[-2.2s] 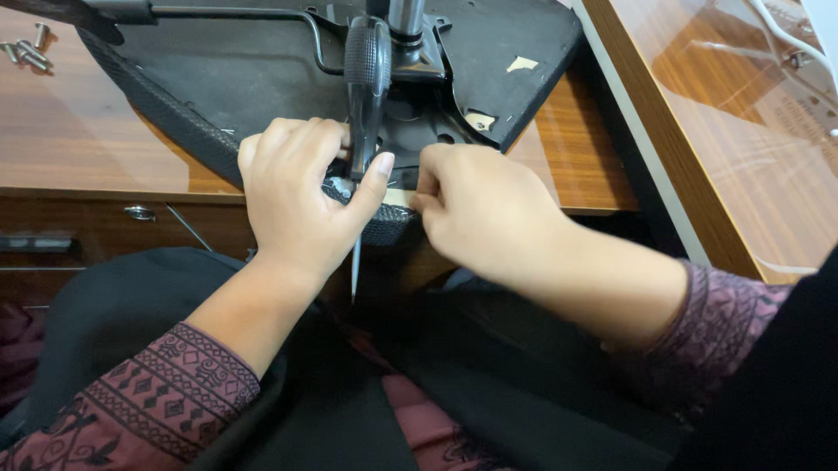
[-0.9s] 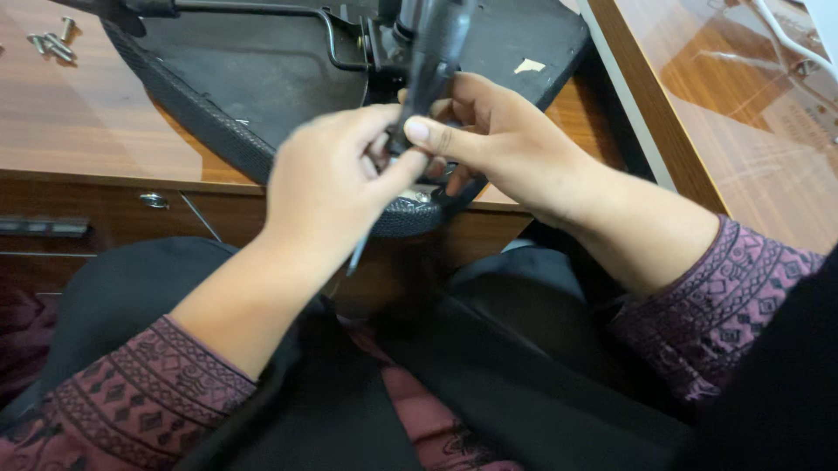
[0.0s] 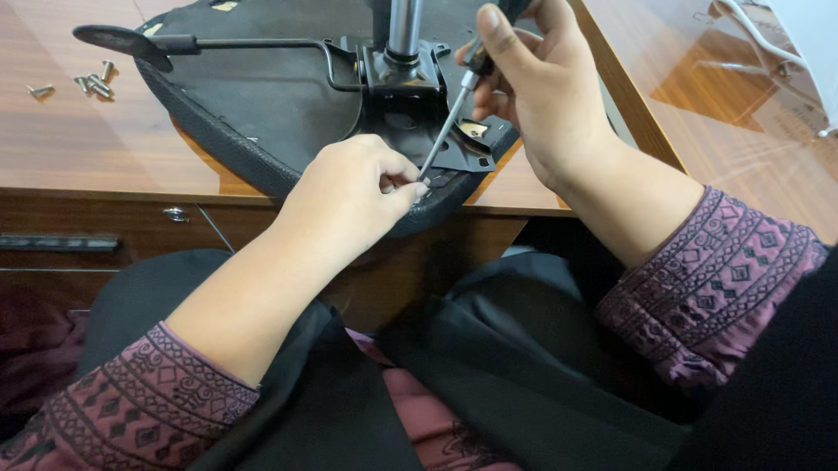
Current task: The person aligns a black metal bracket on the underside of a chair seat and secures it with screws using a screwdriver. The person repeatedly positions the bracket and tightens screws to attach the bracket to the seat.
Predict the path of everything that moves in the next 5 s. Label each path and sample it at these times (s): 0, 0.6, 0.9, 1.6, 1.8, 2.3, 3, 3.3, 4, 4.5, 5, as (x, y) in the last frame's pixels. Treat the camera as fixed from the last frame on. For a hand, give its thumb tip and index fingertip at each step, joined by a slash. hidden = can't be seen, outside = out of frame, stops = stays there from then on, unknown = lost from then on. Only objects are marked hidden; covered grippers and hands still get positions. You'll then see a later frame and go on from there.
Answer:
black-handled screwdriver: (477, 65) (462, 70) (456, 75) (433, 80) (430, 82) (430, 83) (435, 86) (434, 84) (429, 75) (426, 76) (482, 83)
left hand: (422, 188)/(416, 178) (396, 163)/(399, 152) (406, 162)/(408, 155) (426, 175)/(420, 166) (426, 172)/(418, 166) (421, 171)/(424, 163) (426, 171)/(429, 162) (423, 167)/(428, 160) (423, 172)/(428, 165) (421, 166)/(426, 162) (422, 174)/(422, 160)
right hand: (493, 21)/(493, 13) (478, 21)/(462, 5) (459, 30)/(451, 14) (430, 74)/(409, 27) (424, 76)/(410, 39) (413, 84)/(424, 39) (415, 86)/(420, 59) (403, 77)/(413, 41) (415, 90)/(408, 59) (410, 81)/(409, 51) (488, 55)/(484, 62)

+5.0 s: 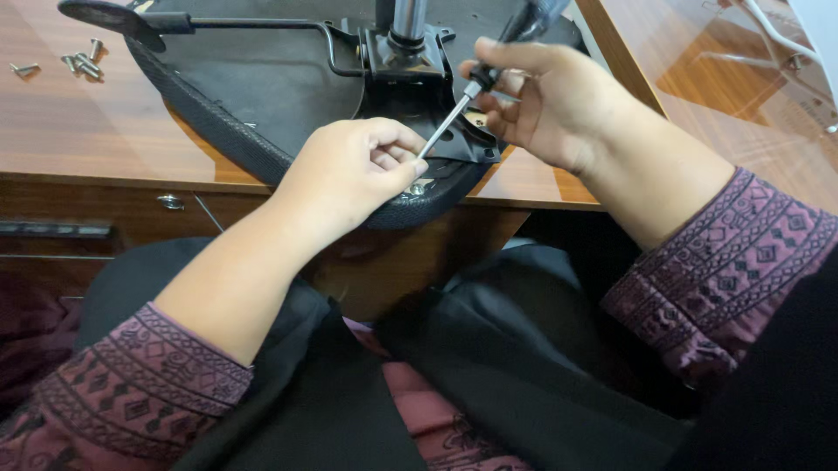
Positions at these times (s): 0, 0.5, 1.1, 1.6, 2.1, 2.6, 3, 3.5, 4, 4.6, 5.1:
black-handled screwdriver: (483, 79) (567, 40) (520, 45) (487, 57) (487, 50) (512, 42) (514, 41) (514, 42) (518, 30) (527, 26) (533, 23)
black chair seat: (301, 92) (301, 92) (301, 92) (301, 92) (301, 92) (301, 92) (301, 92) (301, 92) (302, 68) (323, 77) (309, 83)
left hand: (421, 171)/(422, 157) (336, 118)/(344, 103) (294, 105)/(302, 93) (122, 114)/(99, 82) (43, 56)/(29, 44) (30, 29)/(47, 40) (7, 36)/(24, 41) (195, 85)/(213, 82) (357, 115)/(322, 134) (356, 110)/(320, 116) (441, 241)/(413, 216)
right hand: (490, 50)/(485, 57) (616, 4)/(611, 27) (530, 71)/(541, 46) (497, 98)/(489, 82) (495, 94)/(487, 77) (524, 78)/(527, 36) (523, 74)/(532, 33) (520, 66)/(537, 52) (519, 52)/(535, 38) (525, 21)/(537, 37) (537, 28)/(546, 41)

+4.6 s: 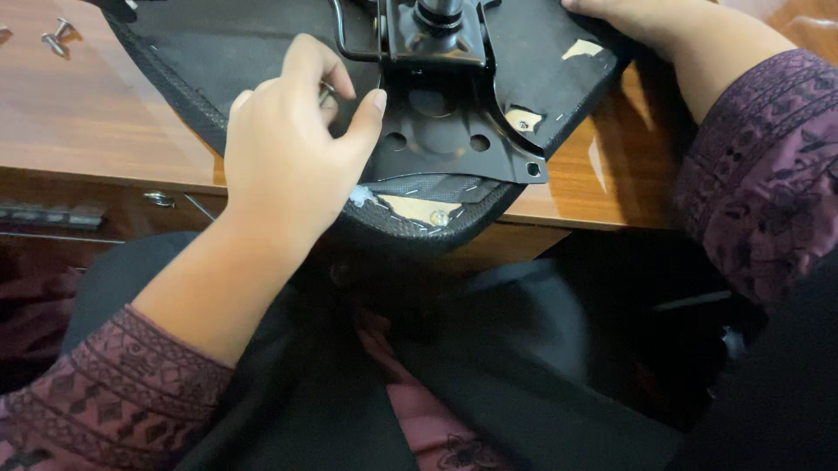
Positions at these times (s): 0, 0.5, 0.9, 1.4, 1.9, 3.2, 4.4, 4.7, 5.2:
black-handled screwdriver: outside outside outside (578, 1) (549, 14) (440, 58) (453, 36) (458, 32) (454, 24)
black chair seat: (347, 72) (332, 81) (328, 93) (317, 89) (302, 93) (332, 102) (353, 85) stops
black metal bracket with lever and post: (436, 65) (447, 72) (447, 72) (447, 72) (447, 72) (343, 96) (386, 60) stops
left hand: (384, 104)/(345, 111) (474, 248)/(444, 221) (473, 256)/(441, 236) (426, 254)/(395, 236) (375, 256)/(340, 240) (333, 238)/(286, 226) (330, 102)/(298, 106) (337, 93)/(314, 105) (336, 94)/(314, 106)
right hand: outside/(584, 11) (585, 1)/(595, 15) (586, 12)/(607, 3) (577, 23)/outside (548, 40)/(560, 5) (412, 169)/(433, 68) (446, 103)/(451, 39) (446, 89)/(451, 52) (444, 83)/(449, 70)

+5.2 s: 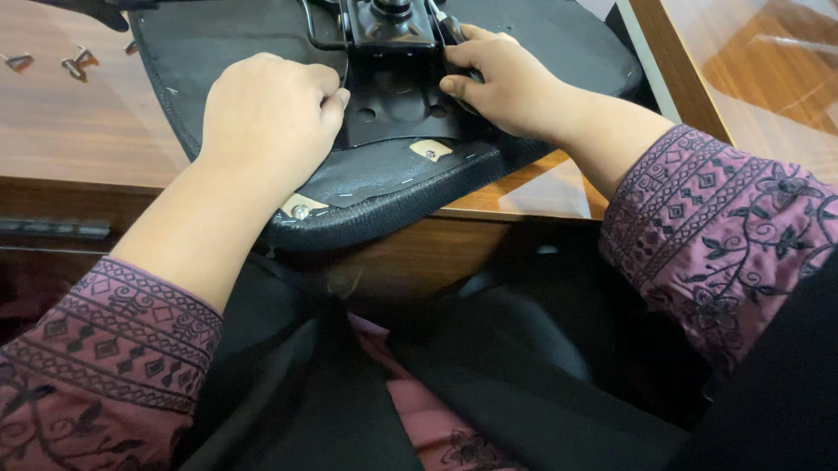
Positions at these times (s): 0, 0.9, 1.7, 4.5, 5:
left hand: (343, 93)/(322, 104) (349, 111)/(331, 127) (446, 96)/(444, 84) (444, 125)/(440, 101) (446, 125)/(444, 107)
right hand: (443, 83)/(447, 72) (440, 81)/(440, 66) (473, 58)/(455, 16) unknown

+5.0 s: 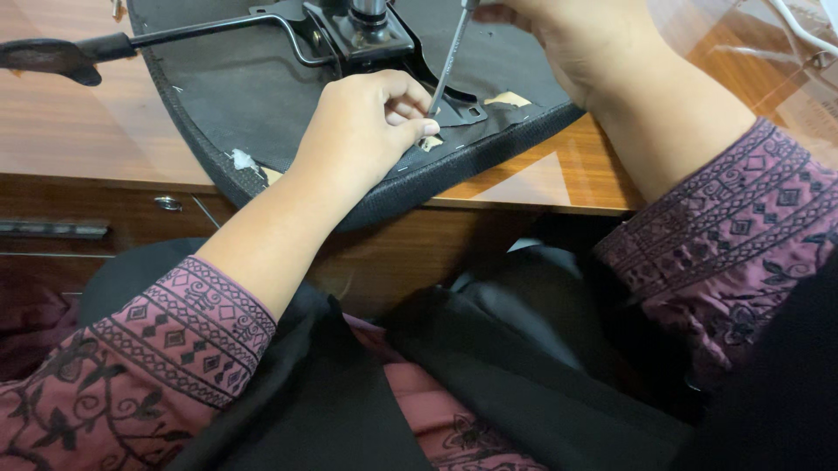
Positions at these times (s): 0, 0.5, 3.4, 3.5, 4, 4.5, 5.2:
black-handled screwdriver: hidden (464, 4) hidden (512, 22) (477, 46) (469, 50) (465, 47)
left hand: (431, 128)/(429, 110) (435, 126)/(428, 109) (423, 127)/(437, 98) (424, 129)/(435, 97) (435, 126)/(433, 94) (433, 134)/(436, 92) (430, 136)/(434, 101)

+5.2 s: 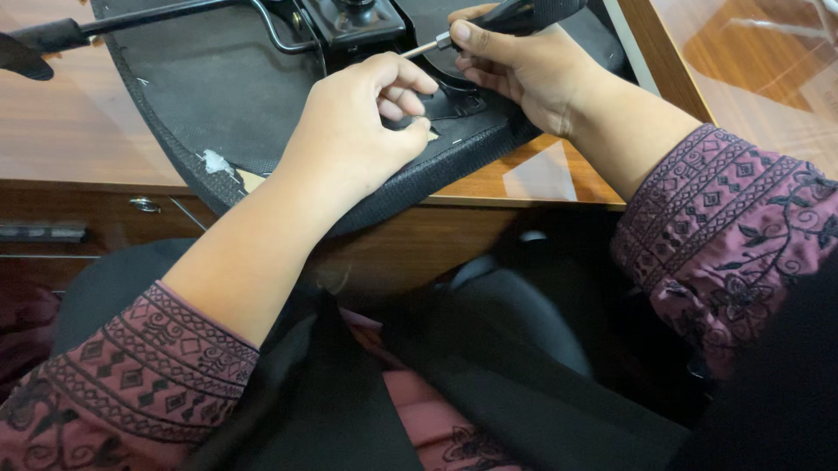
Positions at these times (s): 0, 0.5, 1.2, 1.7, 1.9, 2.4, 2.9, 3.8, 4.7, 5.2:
black-handled screwdriver: (461, 35) (460, 32) (458, 33) (462, 33) (465, 34) (466, 30) (458, 53) (465, 53) stops
left hand: (426, 130)/(430, 93) (420, 131)/(431, 98) (434, 128)/(433, 99) (435, 132)/(444, 101) (440, 132)/(433, 102) (429, 114)/(434, 95) (421, 121)/(430, 97) (431, 114)/(424, 91) stops
right hand: (461, 36)/(456, 36) (462, 34)/(456, 35) (461, 34)/(457, 35) (462, 35)/(459, 33) (461, 35)/(458, 33) (461, 25)/(454, 22) (503, 30)/(476, 32) (489, 54)/(485, 40) (490, 55)/(485, 45) (496, 53)/(485, 45)

